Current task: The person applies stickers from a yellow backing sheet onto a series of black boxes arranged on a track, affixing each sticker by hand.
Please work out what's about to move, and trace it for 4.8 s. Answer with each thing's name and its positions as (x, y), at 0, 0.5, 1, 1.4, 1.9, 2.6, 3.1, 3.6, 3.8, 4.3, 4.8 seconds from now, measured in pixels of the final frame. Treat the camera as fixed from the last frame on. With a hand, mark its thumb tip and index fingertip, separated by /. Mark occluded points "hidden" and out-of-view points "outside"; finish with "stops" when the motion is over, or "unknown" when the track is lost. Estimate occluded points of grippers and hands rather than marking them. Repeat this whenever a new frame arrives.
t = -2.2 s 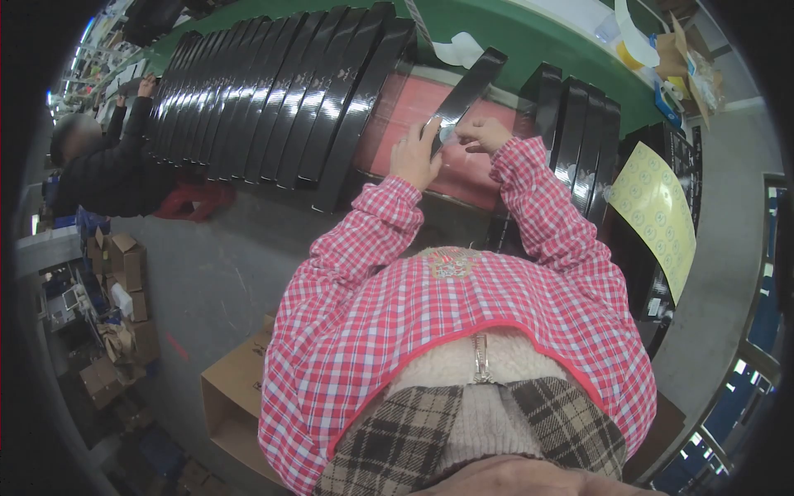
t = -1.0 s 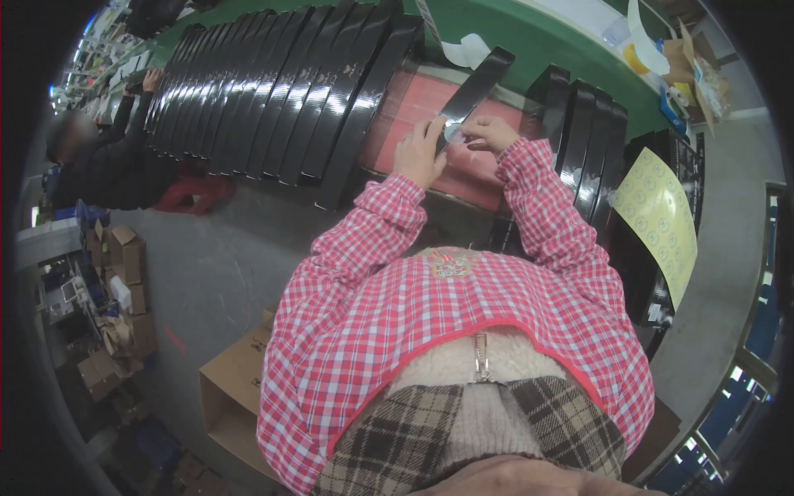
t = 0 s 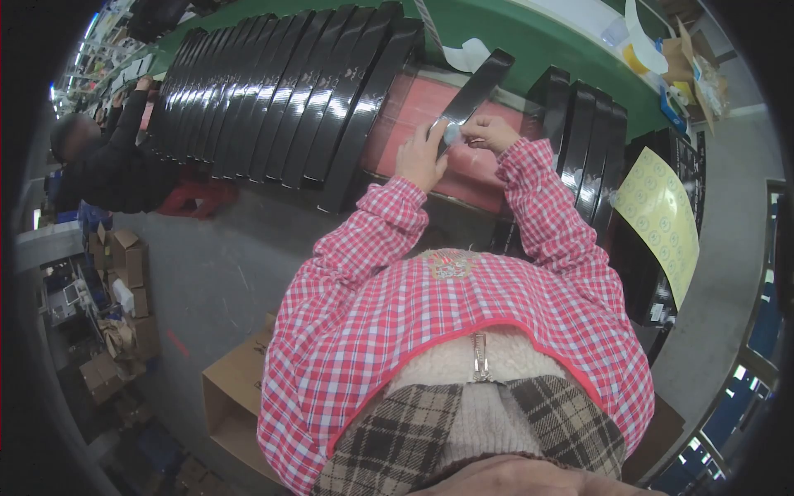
glossy black box: (470, 98) (468, 98) (469, 98) (469, 93) (471, 94) (513, 121) (530, 127) stops
yellow sticker backing sheet: (660, 218) (660, 218) (660, 218) (660, 218) (660, 218) (660, 218) (659, 223) (664, 229) (663, 230) (665, 233) (671, 238)
round clear sticker: (453, 134) (453, 136) (455, 135) (455, 130) (452, 131) (520, 149) (543, 154) hidden hidden hidden hidden
left hand: (447, 158)/(445, 127) (444, 156)/(448, 132) (458, 151)/(450, 129) (459, 133)/(448, 125) (450, 144)/(445, 123) (528, 165)/(519, 127) (552, 167)/(534, 137) (676, 233)/(678, 228) (671, 232)/(674, 231) (671, 233)/(672, 236) (675, 236)/(678, 239)
right hand: (457, 127)/(462, 131) (457, 128)/(462, 132) (463, 116)/(464, 135) (469, 107)/(462, 130) (486, 165)/(459, 130) (645, 234)/(647, 218) (684, 248)/(683, 240) (676, 246)/(675, 240) stops

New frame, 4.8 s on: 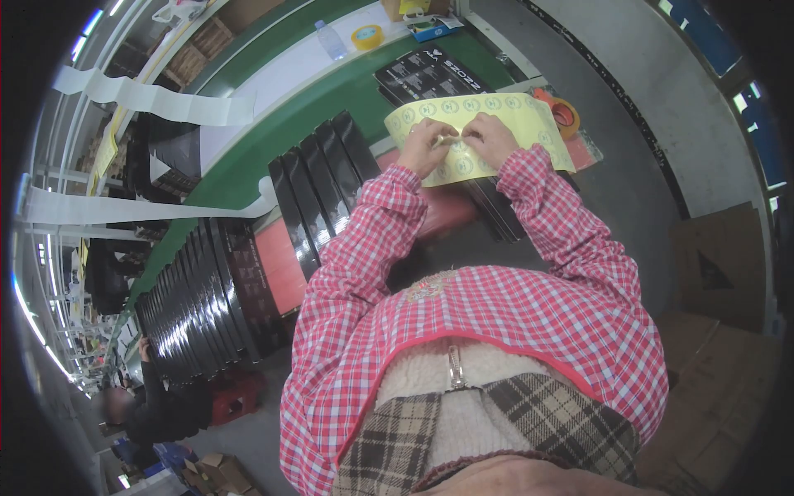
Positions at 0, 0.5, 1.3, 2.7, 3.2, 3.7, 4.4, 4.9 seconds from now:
glossy black box: (228, 288) (228, 288) (226, 275) (249, 257) (247, 258) (240, 265) stops
yellow sticker backing sheet: (476, 135) (477, 137) (381, 184) stops
round clear sticker: (459, 136) (387, 185) (272, 279) (263, 277) (261, 280) (260, 281) (255, 285) (256, 287)
left hand: (448, 143)/(455, 140) (450, 146)/(463, 134) (244, 295)/(227, 294) (270, 294)/(251, 276) (269, 296)/(250, 277) (264, 298)/(251, 282) stops
right hand: (463, 136)/(465, 140) (496, 130)/(496, 131) (275, 274)/(276, 276) (258, 273)/(267, 272) (256, 275)/(267, 272) (255, 275)/(266, 274) (247, 282)/(260, 280) (249, 281)/(261, 282)

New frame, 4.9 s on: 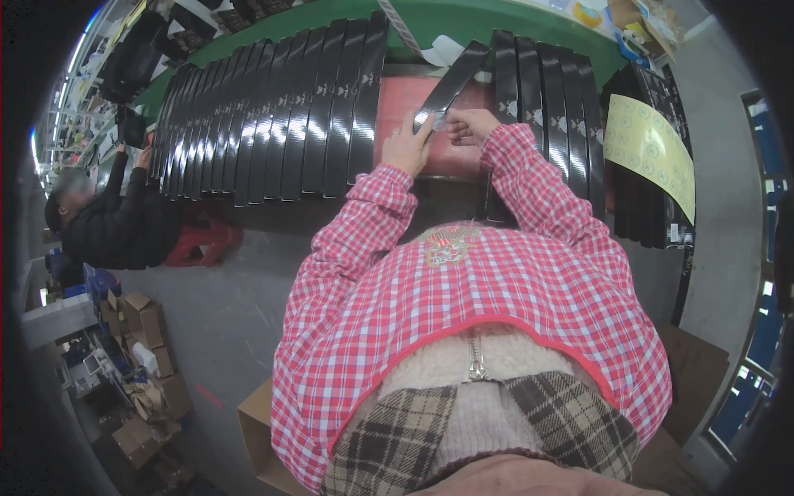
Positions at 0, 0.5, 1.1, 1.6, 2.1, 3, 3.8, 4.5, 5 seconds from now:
glossy black box: (450, 86) (454, 82) (451, 81) (480, 88) (490, 77) stops
glossy black box: (367, 99) (367, 99) (367, 99) (367, 99) (367, 99) (367, 99) (367, 99) (387, 59) (410, 78)
yellow sticker backing sheet: (651, 149) (651, 149) (651, 149) (668, 165) (667, 166) (666, 166) (658, 155) stops
round clear sticker: hidden hidden hidden hidden hidden (679, 176) (635, 139) (435, 92) (423, 105)
left hand: (429, 142)/(432, 119) (441, 120)/(428, 112) (461, 118)/(451, 96) (511, 107)/(478, 92) (676, 157)/(674, 150) (676, 176)/(678, 177) (567, 87)/(569, 68) (391, 107)/(376, 92) (418, 138)/(393, 109)
right hand: (444, 110)/(447, 122) (449, 105)/(444, 123) (556, 154)/(549, 149) (686, 185)/(683, 180) (683, 180)/(679, 176) (682, 180)/(681, 179) (647, 139)/(644, 142) (440, 89)/(445, 93) (427, 100)/(436, 103)

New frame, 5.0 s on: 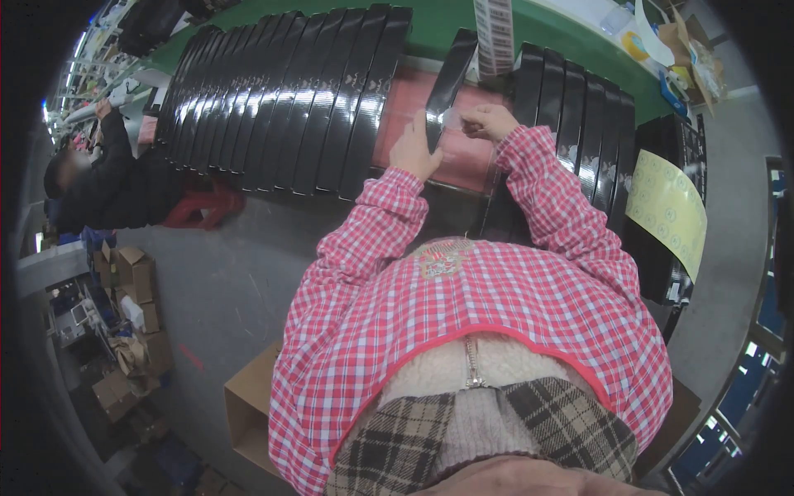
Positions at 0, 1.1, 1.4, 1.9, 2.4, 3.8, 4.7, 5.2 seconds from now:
glossy black box: (445, 89) (449, 86) (449, 86) (460, 80) (437, 72) (511, 88) stops
left hand: (442, 152)/(422, 118) (443, 152)/(440, 124) (442, 150)/(442, 123) (457, 124)/(438, 115) (438, 118)/(434, 111) (686, 222)/(688, 212) (689, 249)/(694, 242) (691, 252)/(696, 249)
right hand: (458, 115)/(467, 120) (452, 118)/(459, 124) (451, 112)/(456, 126) (453, 101)/(454, 126) (473, 105)/(470, 116) (702, 267)/(700, 262) (697, 257)/(696, 250) (702, 257)/(700, 252)

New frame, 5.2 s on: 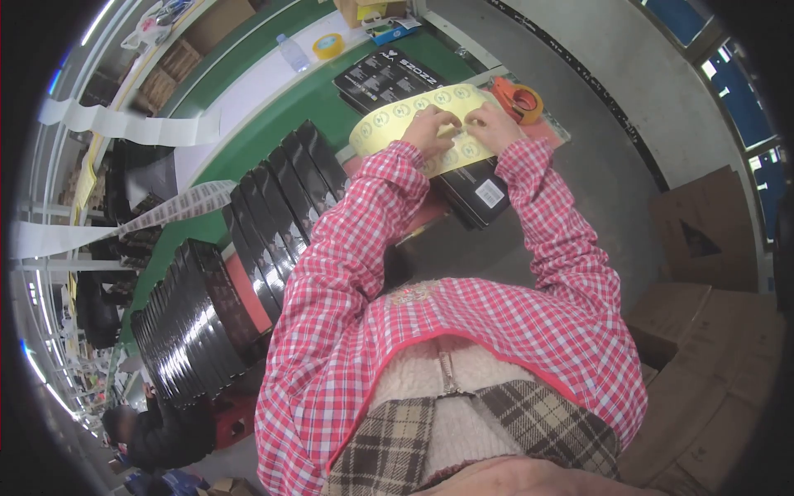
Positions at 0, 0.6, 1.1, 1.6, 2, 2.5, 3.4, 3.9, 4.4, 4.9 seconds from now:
glossy black box: (205, 308) (205, 308) (199, 295) (205, 278) (217, 278) (213, 281) (208, 281) stops
yellow sticker backing sheet: (432, 128) (452, 125) (412, 138) stops
round clear sticker: (462, 126) (321, 222) (227, 305) (224, 302) (229, 294) stops
left hand: (454, 141)/(458, 130) (443, 140)/(445, 121) (217, 307)/(204, 312) (230, 308)/(217, 306) (245, 315)/(227, 304) (240, 314)/(223, 304) (241, 314)/(223, 302) (241, 313)/(222, 302) (240, 313)/(228, 295) (244, 312)/(229, 288)
right hand: (470, 127)/(470, 123) (466, 133)/(465, 132) (225, 296)/(229, 297) (221, 300)/(228, 296) (226, 289)/(234, 290) (227, 291)/(236, 288) (228, 289)/(236, 287) (229, 289)/(236, 288) (227, 288)/(238, 287) (223, 282)/(238, 287)

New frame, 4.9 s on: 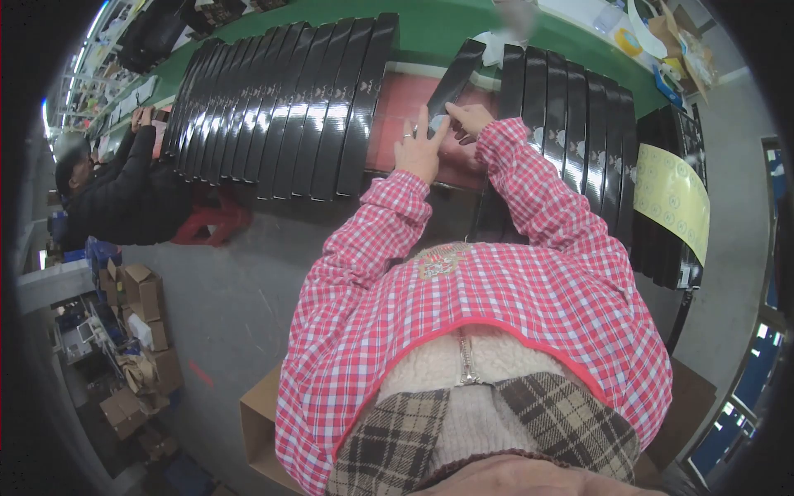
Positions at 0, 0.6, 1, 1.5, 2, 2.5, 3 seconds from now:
glossy black box: (452, 86) (452, 88) (460, 91) (510, 112) (651, 180) stops
yellow sticker backing sheet: (674, 196) (674, 196) (674, 196) (676, 210) (680, 216) (680, 211) (673, 209)
left hand: (430, 154)/(446, 117) (427, 156)/(445, 135) (445, 150)/(442, 115) (493, 145)/(481, 117) (691, 233)/(693, 227) (686, 244)/(687, 241) (677, 201)/(668, 172)
right hand: (445, 104)/(449, 125) (467, 101)/(469, 113) (582, 154)/(573, 152) (694, 258)/(695, 251) (693, 250)/(690, 245) (693, 247)/(692, 243) (700, 251)/(700, 251)

